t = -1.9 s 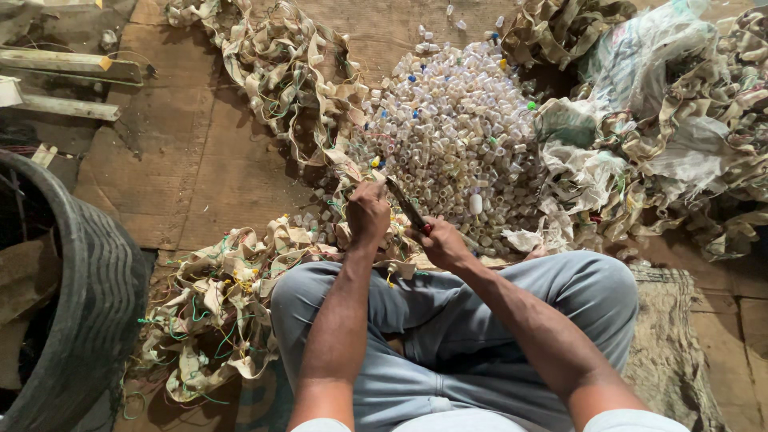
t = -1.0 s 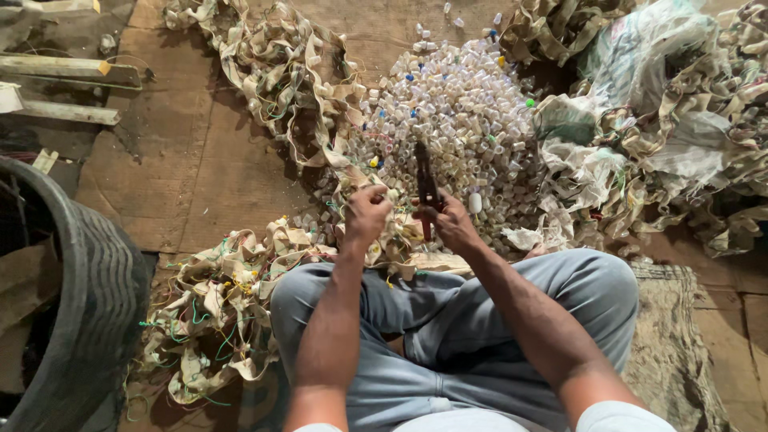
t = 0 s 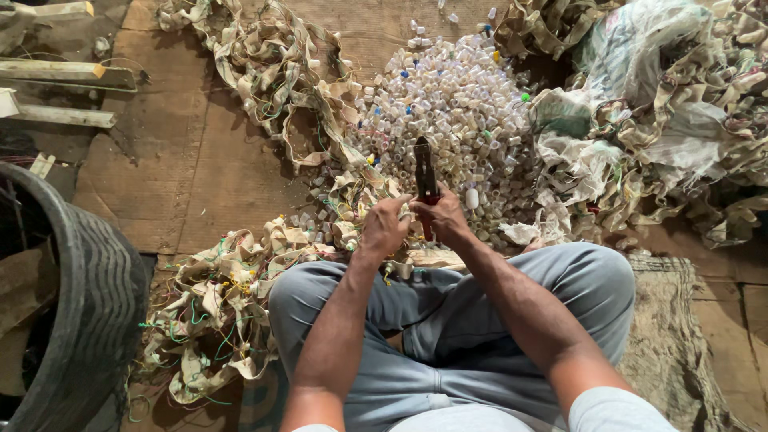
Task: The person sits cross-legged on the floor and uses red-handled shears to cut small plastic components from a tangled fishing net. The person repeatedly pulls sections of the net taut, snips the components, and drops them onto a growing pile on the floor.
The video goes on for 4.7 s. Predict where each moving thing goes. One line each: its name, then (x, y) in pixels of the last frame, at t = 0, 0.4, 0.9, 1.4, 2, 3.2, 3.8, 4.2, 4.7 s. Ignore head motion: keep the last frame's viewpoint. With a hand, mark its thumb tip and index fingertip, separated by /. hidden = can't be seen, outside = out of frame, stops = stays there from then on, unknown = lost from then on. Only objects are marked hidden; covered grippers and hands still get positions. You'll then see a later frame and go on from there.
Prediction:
red-handled shears: (426, 182) (440, 171) (437, 180) (421, 207) (412, 213) (430, 209) (443, 234) (451, 237) (451, 237)
tangled beige fabric strip with wires: (386, 194) (383, 186) (382, 190) (376, 188) (372, 185) (358, 186) (356, 188) (363, 187) (446, 131)
left hand: (406, 215)/(406, 192) (394, 197)/(390, 194) (410, 202)/(410, 197) (388, 188)/(385, 184) (387, 193)/(383, 192) (352, 177)/(355, 178) (325, 179)/(327, 184) (329, 181)/(334, 186) (362, 191)/(350, 166)
right hand: (412, 205)/(420, 195) (425, 195)/(435, 184) (423, 194)/(427, 192) (422, 213)/(419, 212) (428, 236)/(413, 216) (421, 215)/(430, 229) (436, 212)/(442, 204) (395, 203)/(399, 173) (481, 133)/(483, 112)

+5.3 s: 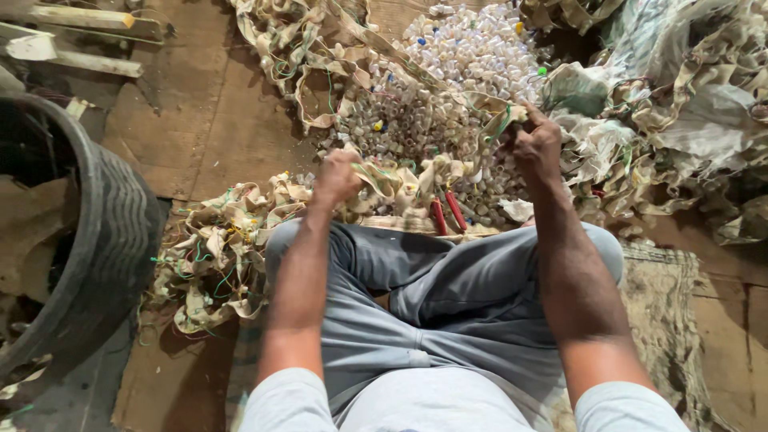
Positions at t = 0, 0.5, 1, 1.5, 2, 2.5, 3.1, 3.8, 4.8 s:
tangled beige fabric strip with wires: (474, 126) (309, 140) (353, 164) (408, 160) (415, 165) (413, 164) (402, 155) (396, 153) (402, 156)
left hand: (351, 173)/(361, 161) (122, 220)/(117, 198) (227, 259)/(201, 253) (397, 177)/(392, 170) (414, 179)/(414, 174) (414, 177)/(417, 179) (400, 173)/(401, 172) (400, 162)/(402, 163) (405, 163)/(407, 165)
right hand: (517, 120)/(515, 96) (482, 118)/(470, 124) (450, 142)/(446, 124) (433, 178)/(426, 170) (428, 180)/(422, 175) (431, 174)/(430, 175) (441, 144)/(443, 141) (407, 152)/(407, 154) (426, 147)/(423, 148)

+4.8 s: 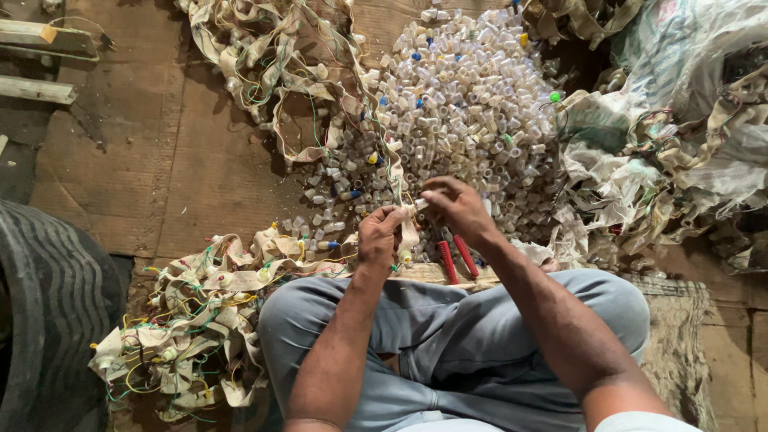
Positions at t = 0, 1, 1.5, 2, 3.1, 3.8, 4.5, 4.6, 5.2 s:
tangled beige fabric strip with wires: (402, 202) (396, 197) (407, 208) (406, 200) (401, 199) (426, 202) (401, 194) stops
small white plastic socket cap: hidden hidden (414, 181) (413, 201) (421, 196) hidden hidden hidden hidden
left hand: (404, 208)/(406, 209) (392, 201)/(392, 202) (401, 219)/(405, 210) (402, 204)/(401, 201) (401, 206)/(404, 208) (426, 236)/(430, 240) (405, 204)/(413, 208) (404, 204)/(411, 205) (400, 205)/(402, 209)
right hand: (430, 196)/(426, 194) (433, 198)/(429, 192) (428, 194)/(423, 186) (420, 200)/(417, 201) (429, 202)/(422, 192) (432, 184)/(426, 187) (417, 204)/(417, 206) stops

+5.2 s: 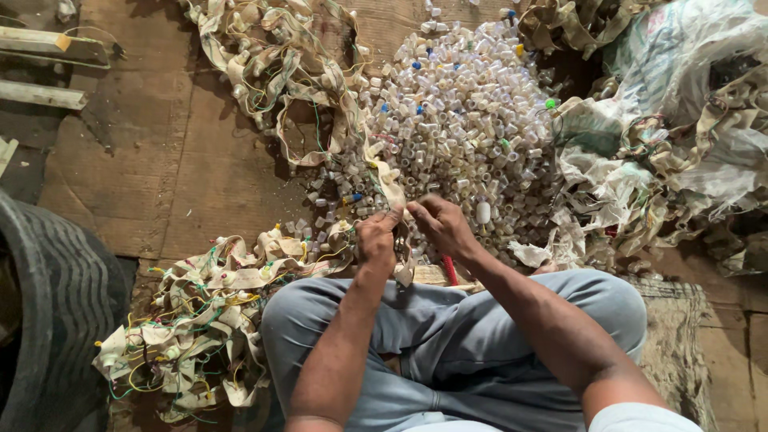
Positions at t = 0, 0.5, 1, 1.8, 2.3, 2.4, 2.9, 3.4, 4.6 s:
tangled beige fabric strip with wires: (395, 198) (394, 197) (388, 197) (404, 200) (399, 200) (397, 200) (403, 206) (405, 196) (417, 205)
small white plastic socket cap: hidden hidden hidden hidden (412, 210) (414, 208) (458, 187) hidden hidden
left hand: (399, 207)/(401, 212) (404, 207)/(399, 213) (396, 204)/(401, 209) (406, 207)/(412, 202) (399, 207)/(402, 203) (400, 207)/(401, 202) (402, 212)/(406, 207) (407, 210)/(407, 207) (424, 231)/(431, 223)
right hand: (414, 212)/(415, 211) (416, 201)/(415, 211) (439, 205)/(429, 198) (416, 205)/(418, 209) (418, 207)/(419, 209) (416, 209)/(414, 201) (459, 189)/(450, 177) (424, 202)/(420, 204) (430, 190)/(425, 187)

